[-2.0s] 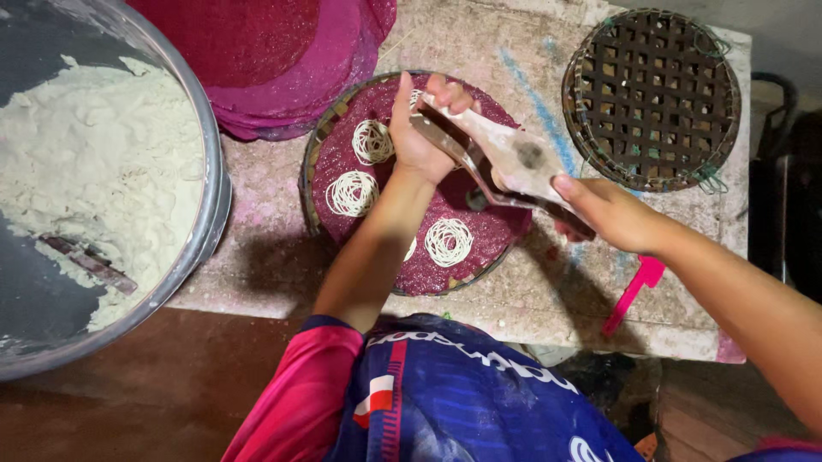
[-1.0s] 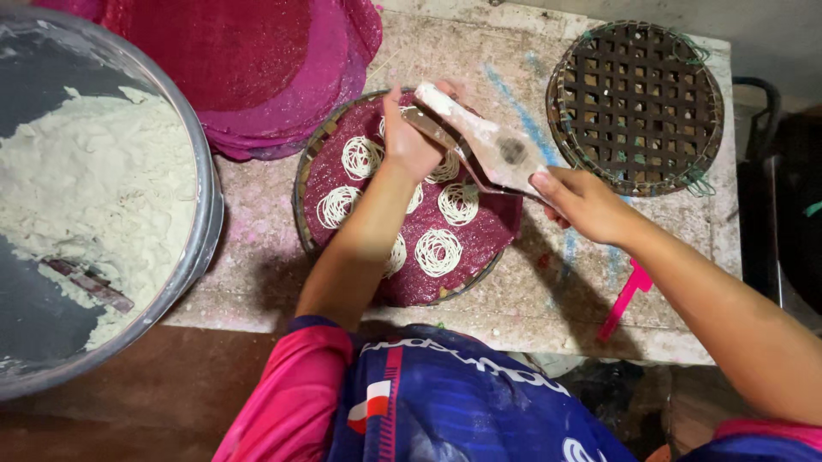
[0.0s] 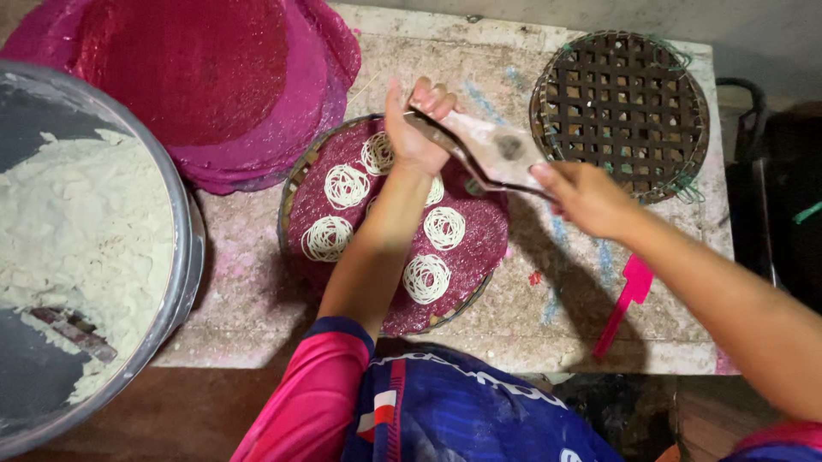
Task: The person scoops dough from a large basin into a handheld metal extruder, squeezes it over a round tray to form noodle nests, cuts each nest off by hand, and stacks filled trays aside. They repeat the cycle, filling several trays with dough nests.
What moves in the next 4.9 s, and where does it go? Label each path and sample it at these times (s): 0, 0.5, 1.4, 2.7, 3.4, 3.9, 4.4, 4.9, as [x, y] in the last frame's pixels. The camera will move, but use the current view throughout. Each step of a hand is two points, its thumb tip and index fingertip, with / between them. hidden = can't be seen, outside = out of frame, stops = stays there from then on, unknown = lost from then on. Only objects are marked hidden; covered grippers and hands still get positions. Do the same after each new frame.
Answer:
handheld metal dough extruder: [496, 151] [491, 149] [523, 122] [85, 294] outside outside [6, 339] outside
small scrap of dough: hidden hidden hidden hidden [493, 199] [455, 166] [11, 324] hidden
left hand: [391, 78]/[415, 104] [395, 81]/[414, 104] [452, 156]/[445, 124] [99, 365]/[127, 342] [78, 370]/[40, 338] [57, 339]/[26, 327] [52, 319]/outside outside
right hand: [540, 170]/[540, 190] [530, 167]/[532, 187] [548, 154]/[561, 174] [194, 179]/[106, 154] [510, 204]/[502, 190] [469, 167]/[457, 150] [64, 335]/outside [145, 272]/[144, 271]

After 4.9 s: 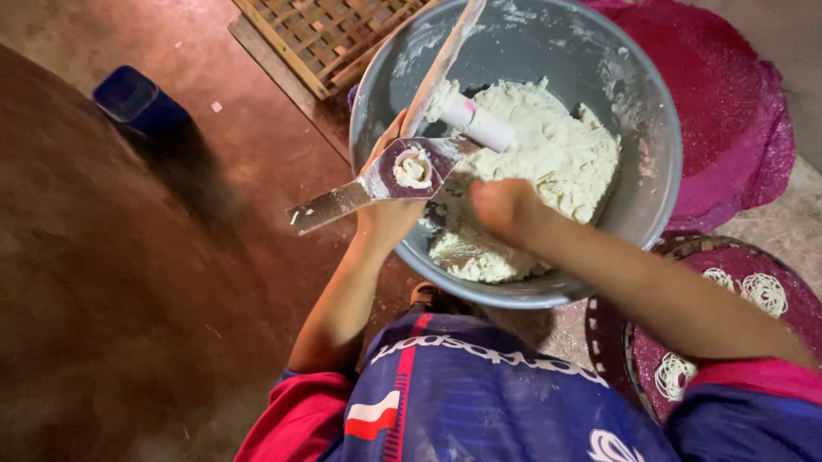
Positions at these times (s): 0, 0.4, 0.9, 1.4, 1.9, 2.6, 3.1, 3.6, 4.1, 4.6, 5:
handheld metal dough extruder: [411, 164] [413, 166] [439, 181] [432, 166] [434, 136] [372, 76] [591, 266] [697, 365] outside outside outside
dough scooping knife: hidden [494, 250] [556, 210] [536, 187] [493, 157] [512, 217] [511, 227] [510, 235] stops
round bamboo tray with maroon liner: [719, 321] [719, 321] [719, 321] [719, 321] [719, 321] [719, 321] [719, 321] [719, 321] [700, 336] outside outside
left hand: [437, 170]/[412, 115] [440, 168]/[424, 129] [451, 185]/[455, 147] [453, 185]/[455, 127] [450, 147]/[436, 94] [396, 118]/[395, 87] [547, 297]/[560, 255] [626, 348]/[626, 330] [578, 298]/[580, 263] [784, 288]/[818, 289] [798, 312]/outside
right hand: [480, 203]/[477, 201] [520, 268]/[508, 258] [614, 228]/[591, 218] [620, 230]/[581, 191] [526, 216]/[516, 168] [528, 227]/[527, 185] [722, 312]/[812, 200] outside/[732, 368] outside outside outside

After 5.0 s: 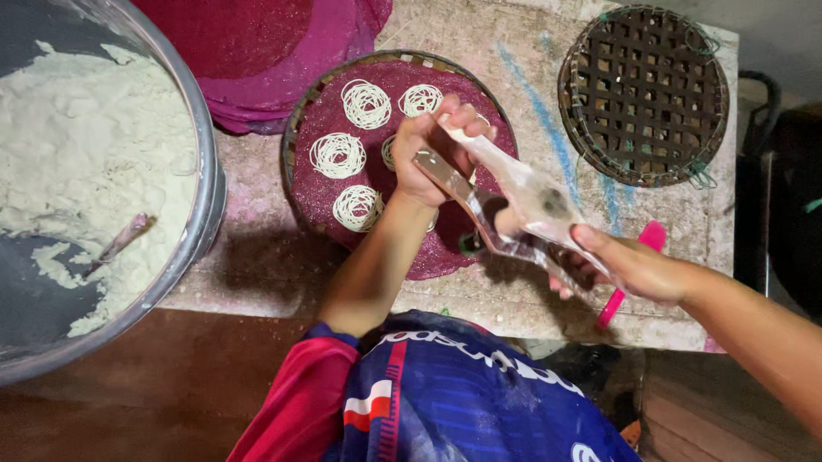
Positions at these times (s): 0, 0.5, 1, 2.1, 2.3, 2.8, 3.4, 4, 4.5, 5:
handheld metal dough extruder: [529, 205] [517, 185] [523, 178] [643, 247] [666, 258] [648, 227] [553, 194] [427, 189] [434, 183] [448, 164]
round red mesh sheet: [238, 28] [238, 28] [238, 28] outside outside [388, 102] [401, 167] stops
left hand: [420, 111]/[446, 108] [413, 96]/[431, 103] [426, 95]/[452, 101] [264, 36]/outside [240, 10]/[242, 6] [390, 173]/[406, 145] [429, 239]/[418, 178] [282, 113]/[325, 126] [291, 114]/[330, 125] [370, 132]/[411, 149]
right hand: [580, 228]/[547, 265] [559, 213]/[554, 252] [566, 206]/[561, 235] [661, 295]/[606, 246] [677, 296]/[638, 245] [662, 285]/[610, 237] [593, 245]/[533, 225] [476, 202]/[491, 239] [478, 193]/[493, 232] [489, 180]/[494, 204]

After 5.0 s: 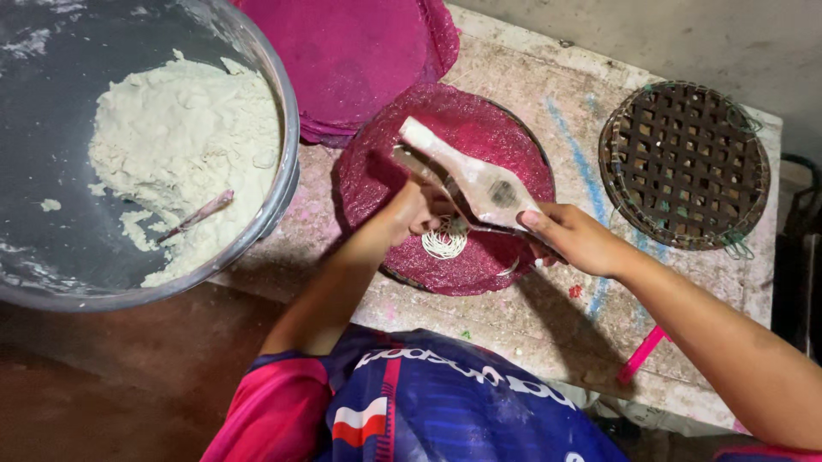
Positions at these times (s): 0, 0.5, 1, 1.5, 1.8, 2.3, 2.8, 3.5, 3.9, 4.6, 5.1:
handheld metal dough extruder: [488, 195] [472, 189] [427, 185] [433, 168] [435, 162] [452, 142] [412, 131] [425, 101] [432, 90] [362, 342] [205, 209]
left hand: [421, 159]/[455, 180] [364, 140]/[404, 128] [317, 128]/[344, 142] [319, 123]/[346, 134] [349, 127]/[394, 140] [364, 151]/[374, 135] [305, 64]/[339, 88] [316, 51]/[354, 57] [374, 97]/[395, 109] [338, 335]/[363, 319] [125, 224]/[148, 220]
right hand: [526, 213]/[526, 239] [523, 203]/[514, 245] [466, 192]/[482, 220] [468, 179]/[492, 199] [470, 174]/[472, 185] [487, 162]/[487, 188] [449, 134]/[458, 148] [465, 116]/[480, 130] [468, 114]/[477, 135] [410, 340]/[412, 269] [321, 213]/[311, 198]

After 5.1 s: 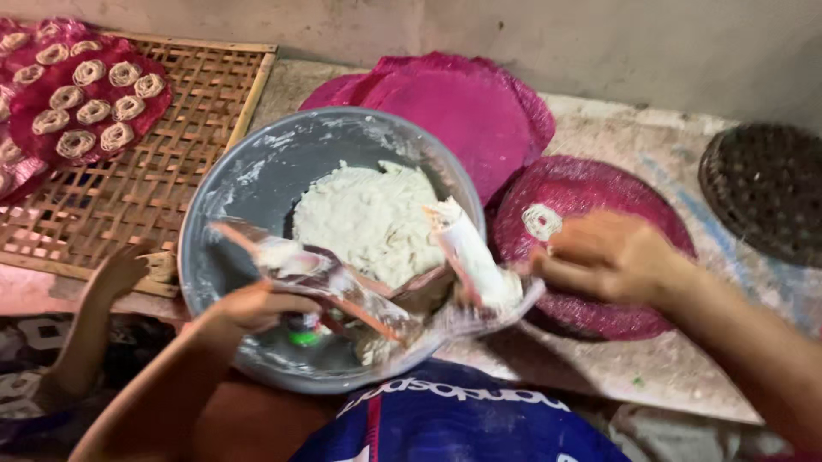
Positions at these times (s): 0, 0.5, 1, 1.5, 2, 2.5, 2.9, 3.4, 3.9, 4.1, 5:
handheld metal dough extruder: [379, 289] [369, 227] [408, 221] [317, 201] [282, 176] [240, 189] [269, 191] [275, 200] [282, 201] [283, 205] [278, 200]
dough scooping knife: [417, 285] [417, 285] [417, 285] [394, 297] [378, 298] [365, 293] [339, 301] [357, 352] [380, 344] [386, 341] [322, 294]
left hand: [319, 310]/[333, 304] [377, 259]/[380, 242] [424, 236]/[416, 171] [347, 215]/[342, 185] [318, 191]/[306, 162] [269, 210]/[260, 177] [292, 214]/[284, 183] [298, 222]/[289, 190] [301, 227]/[293, 187] [301, 230]/[292, 191] [298, 222]/[287, 182]
right hand: [547, 274]/[538, 262] [453, 250]/[463, 211] [450, 265]/[440, 239] [443, 292]/[430, 265] [406, 292]/[411, 286] [414, 314]/[412, 295] [362, 321]/[364, 309] [405, 375]/[389, 363] [419, 363]/[402, 351] [430, 362]/[407, 343] [358, 324]/[342, 295]

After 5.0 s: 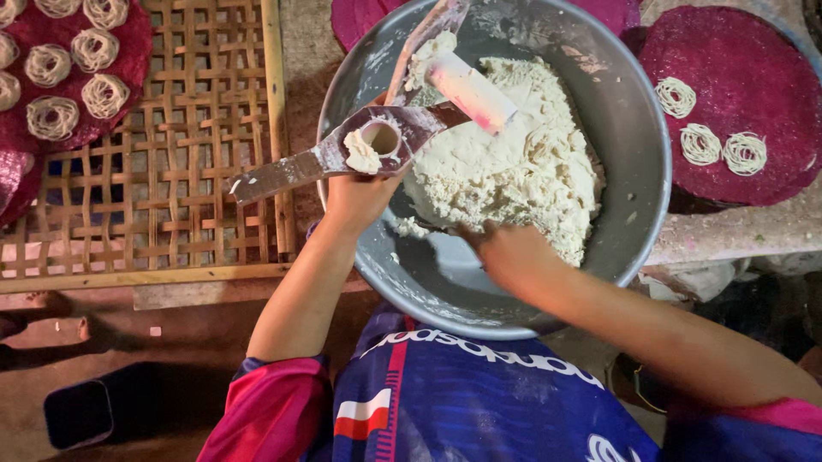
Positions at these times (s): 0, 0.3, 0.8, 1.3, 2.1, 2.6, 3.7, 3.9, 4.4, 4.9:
handheld metal dough extruder: [381, 136] [379, 139] [380, 140] [388, 144] [411, 121] [419, 105] [415, 144] [445, 156] [446, 154] [407, 90]
dough scooping knife: [450, 231] [541, 249] [539, 218] [540, 246] [484, 160] [473, 166] [522, 183] [520, 157] [516, 167] [480, 187]
left hand: [411, 158]/[388, 111] [413, 155]/[391, 107] [413, 155]/[394, 106] [414, 165]/[402, 99] [426, 136]/[410, 64] [436, 122]/[385, 25] [434, 169]/[442, 99] [468, 182]/[478, 99] [455, 173]/[475, 86] [433, 117]/[410, 14]
right hand: [497, 252]/[464, 226] [622, 265]/[564, 243] [587, 247]/[556, 218] [586, 265]/[558, 252] [514, 212]/[506, 170] [504, 204]/[495, 169] [600, 228]/[565, 184] [520, 213]/[514, 187] [539, 214]/[519, 173] [502, 206]/[494, 164]

